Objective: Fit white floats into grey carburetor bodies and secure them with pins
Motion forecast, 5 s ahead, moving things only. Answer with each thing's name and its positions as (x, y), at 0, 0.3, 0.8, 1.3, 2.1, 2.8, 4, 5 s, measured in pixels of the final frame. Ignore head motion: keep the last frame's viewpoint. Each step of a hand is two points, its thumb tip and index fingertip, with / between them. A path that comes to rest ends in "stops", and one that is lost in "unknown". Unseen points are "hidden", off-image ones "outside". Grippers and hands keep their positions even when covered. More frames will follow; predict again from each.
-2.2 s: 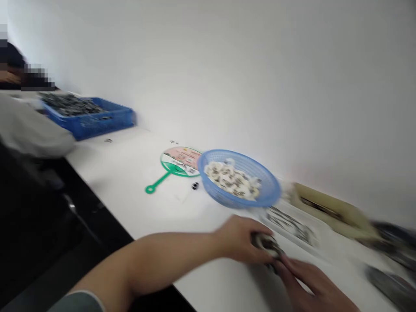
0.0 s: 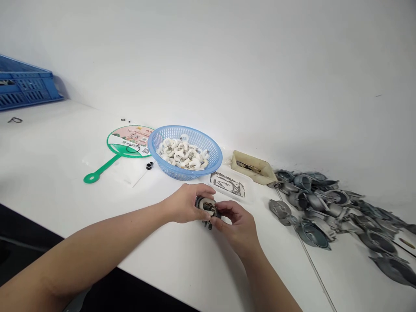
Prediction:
grey carburetor body with white float: (207, 208) (206, 208) (202, 204) (219, 218) (205, 212) (203, 211) (204, 210) (206, 218)
left hand: (211, 219)/(214, 192) (207, 218)/(217, 194) (204, 212)/(217, 191) (207, 217)/(210, 199) (203, 222)/(212, 198) (202, 223)/(212, 197) (202, 223)/(213, 194) (198, 185)/(200, 193)
right hand: (211, 216)/(216, 207) (209, 217)/(215, 206) (209, 215)/(212, 205) (202, 222)/(209, 214) (207, 219)/(206, 209) (207, 217)/(208, 210) (208, 221)/(211, 203) (204, 226)/(217, 199)

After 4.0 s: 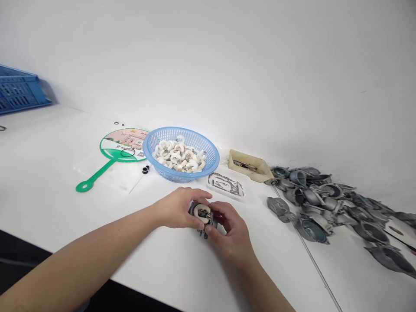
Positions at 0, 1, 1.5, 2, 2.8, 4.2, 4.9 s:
grey carburetor body with white float: (203, 216) (205, 223) (410, 299) outside outside hidden hidden
left hand: (202, 227)/(211, 196) (196, 187)/(198, 195) (197, 195)/(198, 201) (199, 194)/(200, 202) (200, 196)/(201, 203) (202, 205)/(202, 206) (202, 204)/(202, 203)
right hand: (207, 224)/(209, 205) (204, 230)/(216, 201) (370, 275)/outside unknown

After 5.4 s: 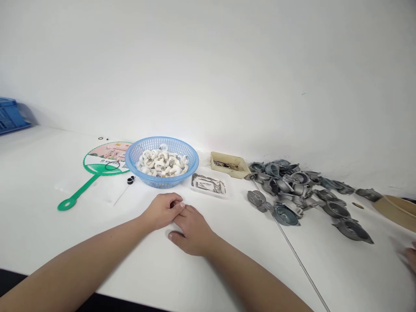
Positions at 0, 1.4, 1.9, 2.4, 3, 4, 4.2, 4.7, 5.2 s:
left hand: (183, 203)/(184, 203) (182, 205)/(183, 205) (178, 205)/(183, 205) (171, 210)/(183, 205) (171, 211)/(183, 205) (176, 217)/(186, 212) (179, 223)/(186, 214) (177, 217)/(183, 213) (179, 212)/(182, 211)
right hand: (171, 234)/(168, 228) (171, 232)/(170, 229) (172, 234)/(169, 229) (175, 229)/(172, 228) (175, 231)/(173, 230) (175, 228)/(174, 223) (177, 229)/(179, 229) (181, 228)/(189, 228) (182, 220)/(187, 221)

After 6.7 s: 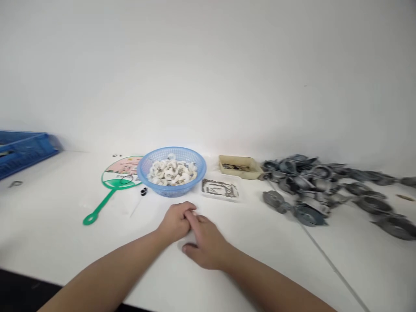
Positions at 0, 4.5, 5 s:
left hand: (193, 214)/(199, 210) (218, 264)/(212, 209) (217, 258)/(215, 213)
right hand: (188, 247)/(186, 212) (207, 244)/(183, 222) unknown

